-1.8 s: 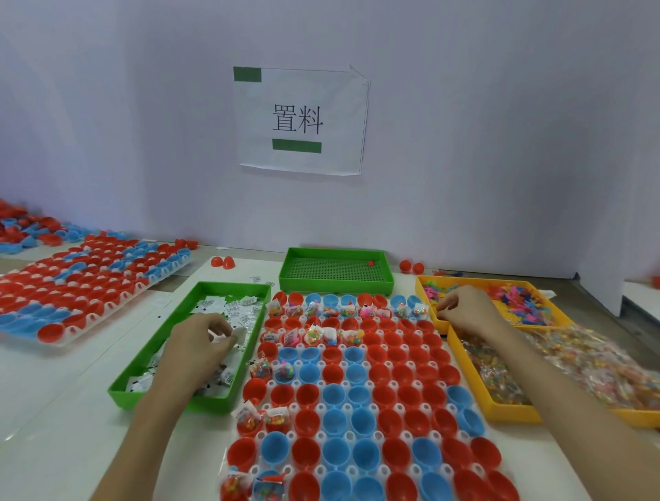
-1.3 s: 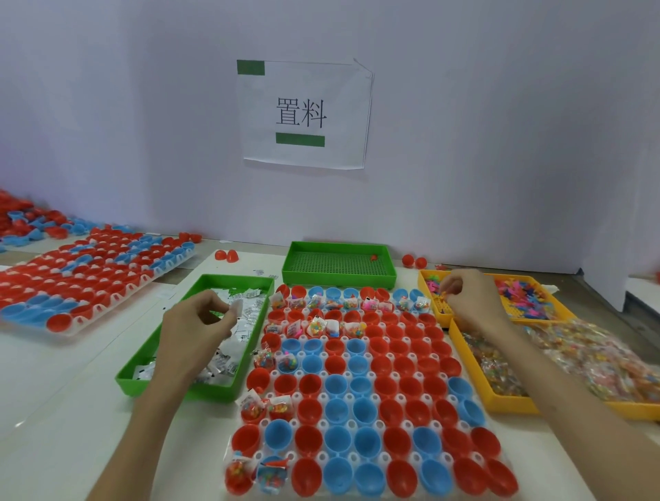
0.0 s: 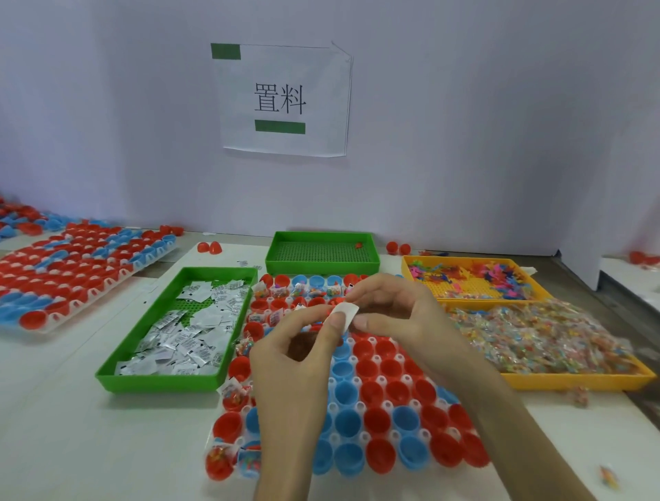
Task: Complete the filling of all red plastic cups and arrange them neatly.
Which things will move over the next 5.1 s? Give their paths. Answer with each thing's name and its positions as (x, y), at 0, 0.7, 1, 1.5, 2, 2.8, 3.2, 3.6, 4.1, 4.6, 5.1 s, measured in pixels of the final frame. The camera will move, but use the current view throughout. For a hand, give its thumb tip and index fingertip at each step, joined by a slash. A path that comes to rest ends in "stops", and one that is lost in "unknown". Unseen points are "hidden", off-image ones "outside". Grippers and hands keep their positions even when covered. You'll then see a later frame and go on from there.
small white paper packet: (345, 314) (356, 318) (349, 320) (339, 320) (343, 334) (362, 303) (354, 314) hidden hidden hidden hidden
small clear bag of colorful candy: hidden (455, 285) (376, 321) (346, 331) (350, 332) hidden hidden hidden hidden hidden hidden
left hand: (342, 312)/(342, 307) (352, 319)/(358, 311) (347, 317)/(351, 312) (338, 324)/(343, 323) (351, 342)/(346, 321) (282, 320)/(295, 307) (272, 317)/(284, 304) (269, 320)/(283, 310) (265, 316)/(279, 309) (263, 319)/(277, 311) (254, 322)/(268, 316)
right hand: (353, 320)/(349, 302) (453, 280)/(453, 273) (374, 314)/(369, 306) (346, 317)/(341, 312) (347, 331)/(335, 312) (358, 297)/(360, 295) (351, 310)/(353, 310) (342, 311)/(359, 310) (341, 311)/(351, 307) (350, 317)/(352, 311) (350, 319)/(351, 312)

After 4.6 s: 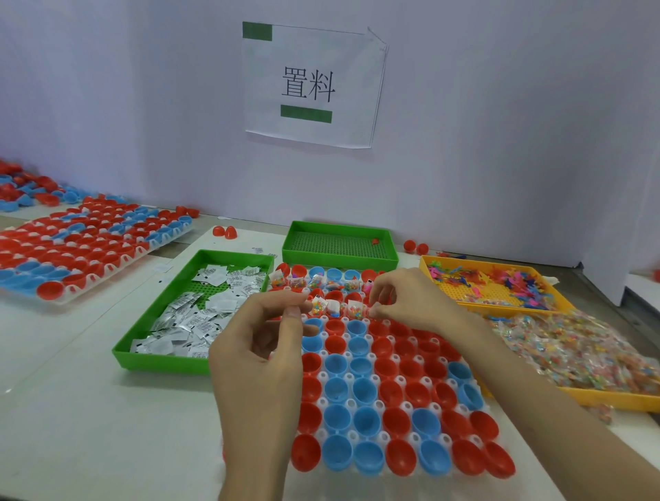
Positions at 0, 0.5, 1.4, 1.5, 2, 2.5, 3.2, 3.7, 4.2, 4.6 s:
small white paper packet: hidden hidden hidden (214, 308) (261, 299) (321, 286) (385, 320) (364, 326) (364, 336) (378, 338)
tiny dark plastic toy: hidden hidden hidden hidden hidden (412, 280) (389, 320) (369, 324) (371, 334) (381, 337)
small clear bag of colorful candy: hidden hidden hidden hidden hidden hidden hidden hidden (480, 310) (458, 291)
left hand: (290, 309)/(307, 302) (280, 311)/(297, 306) (238, 316)/(242, 314) (237, 308)/(238, 307) (214, 283)/(219, 301) (323, 285)/(315, 287) (397, 331)/(397, 301) (367, 328)/(373, 309) (368, 335)/(375, 320) (385, 342)/(395, 319)
right hand: (367, 313)/(370, 308) (367, 316)/(369, 308) (443, 289)/(439, 285) (444, 292)/(441, 288) (458, 282)/(460, 273) (414, 282)/(411, 270) (392, 323)/(394, 318) (460, 297)/(452, 293) (487, 302)/(476, 299) (455, 296)/(451, 273)

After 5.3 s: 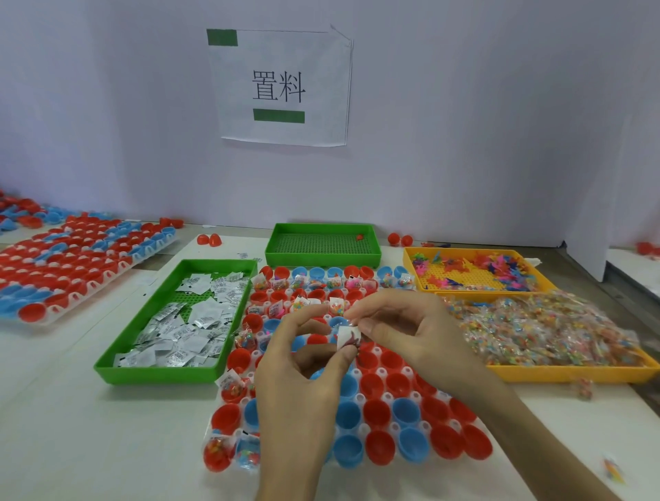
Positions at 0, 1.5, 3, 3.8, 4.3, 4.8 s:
small white paper packet: (348, 338) (376, 298) (378, 317) (378, 319) (377, 307) hidden
small clear bag of colorful candy: (356, 324) (380, 308) (381, 320) (379, 322) (377, 316) hidden
left hand: (355, 348)/(339, 310) (262, 323)/(271, 318) (293, 329)/(306, 320) (294, 332)/(306, 323) (290, 333)/(302, 323) (281, 333)/(294, 324)
right hand: (359, 323)/(347, 315) (369, 295)/(369, 295) (364, 304)/(375, 305) (369, 304)/(368, 308) (372, 283)/(371, 290) (363, 319)/(364, 313)

